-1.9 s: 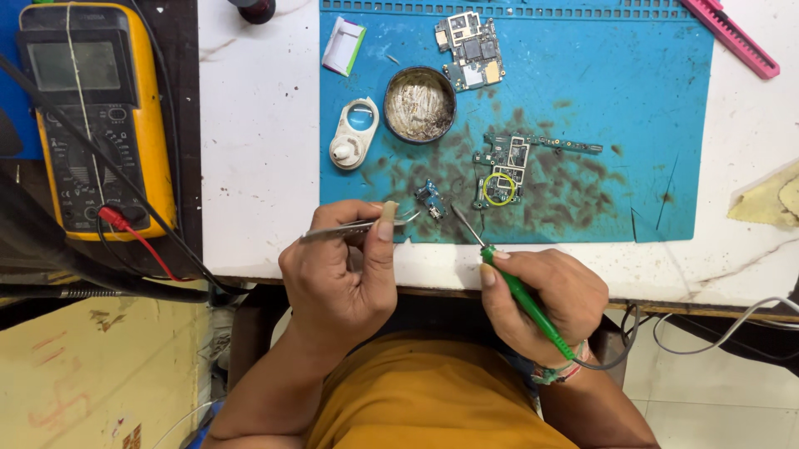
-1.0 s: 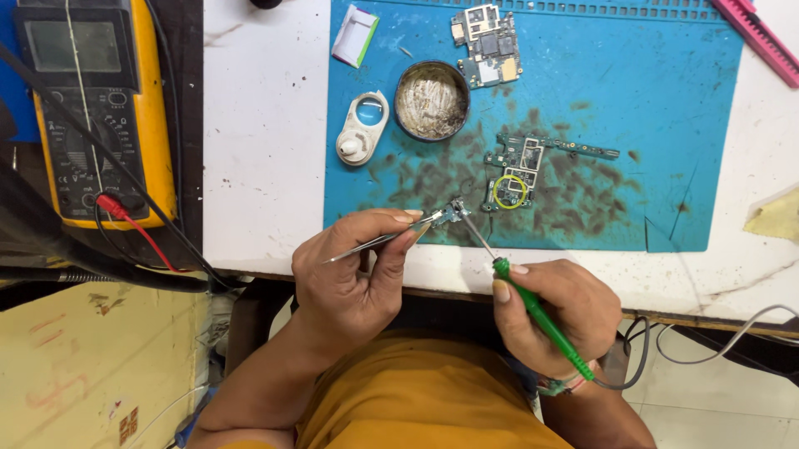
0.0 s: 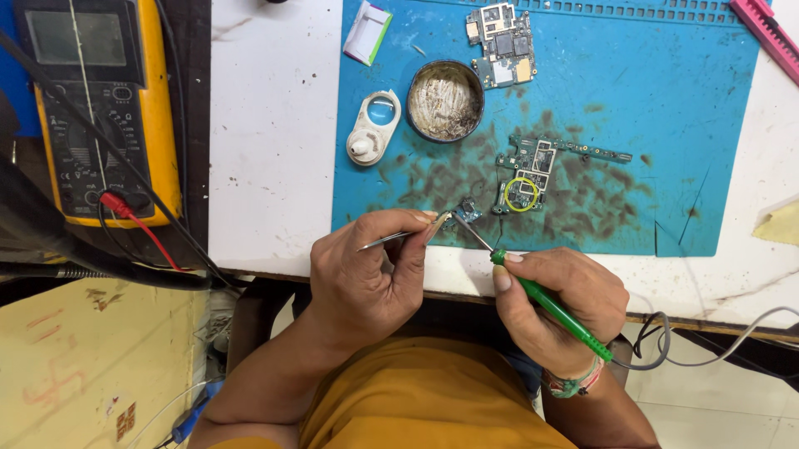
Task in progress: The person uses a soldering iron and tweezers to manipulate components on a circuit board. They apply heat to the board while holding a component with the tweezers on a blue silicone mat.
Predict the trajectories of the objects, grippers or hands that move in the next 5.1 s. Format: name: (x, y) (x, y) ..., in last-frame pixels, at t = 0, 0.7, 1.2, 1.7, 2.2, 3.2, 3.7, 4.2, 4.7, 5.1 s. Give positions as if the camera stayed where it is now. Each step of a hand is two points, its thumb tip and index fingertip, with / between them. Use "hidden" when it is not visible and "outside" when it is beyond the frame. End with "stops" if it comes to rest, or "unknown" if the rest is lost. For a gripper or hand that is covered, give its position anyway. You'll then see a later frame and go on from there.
right hand: (506, 266)/(517, 256) (507, 265)/(518, 258) (508, 266)/(521, 262) (508, 267)/(521, 264) (504, 272)/(515, 268) (501, 271)/(516, 268) (501, 272)/(514, 269) (501, 272)/(512, 266) (497, 273)/(509, 271) (497, 275)/(506, 270)

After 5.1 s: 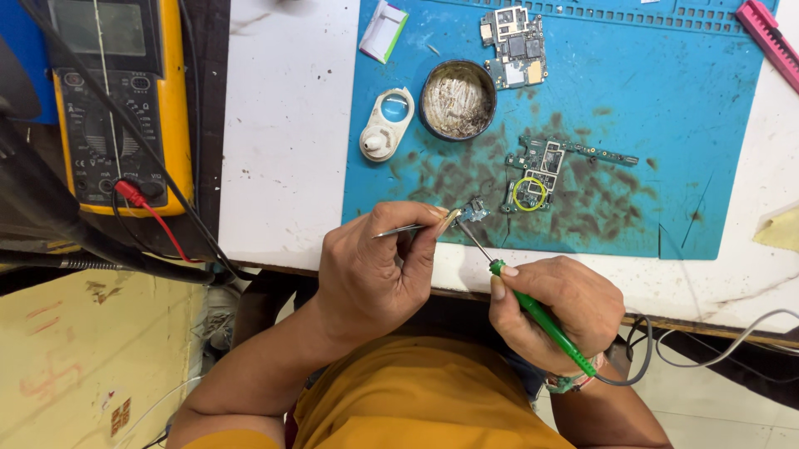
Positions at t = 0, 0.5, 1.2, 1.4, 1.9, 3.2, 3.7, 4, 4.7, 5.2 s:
green soldering iron: (526, 301) (524, 300) (525, 300) (525, 302) (527, 298) (540, 290) stops
right hand: (500, 275)/(510, 270) (500, 275)/(510, 272) (498, 275)/(510, 271) (497, 276)/(511, 272) (502, 274)/(514, 269) (512, 269)/(526, 265) (512, 269)/(526, 265) (514, 268)/(525, 263) stops

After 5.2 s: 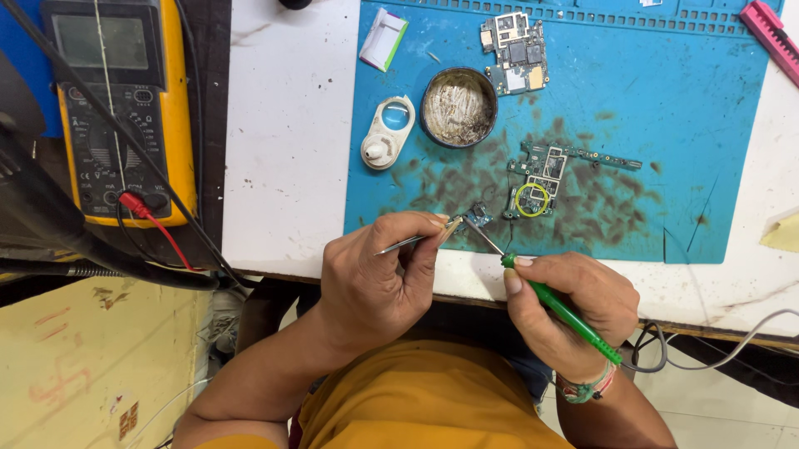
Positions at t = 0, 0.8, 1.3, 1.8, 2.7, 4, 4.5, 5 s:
metal tweezers: (418, 237) (417, 238) (418, 231) (420, 235) (417, 243) (412, 240) (414, 234) (426, 258)
small blue circuit board: (474, 217) (474, 218) (472, 210) (469, 196) (458, 196) (461, 201) stops
left hand: (443, 233)/(429, 222) (442, 232)/(429, 222) (442, 228)/(429, 217) (448, 234)/(434, 222) (445, 229)/(436, 217) (444, 223)/(431, 210) (443, 225)/(430, 214) (456, 246)/(448, 232)
right hand: (516, 270)/(527, 261) (516, 269)/(524, 261) (524, 267)/(535, 263) (529, 261)/(539, 254) (518, 264)/(531, 260) (530, 269)/(543, 267) stops

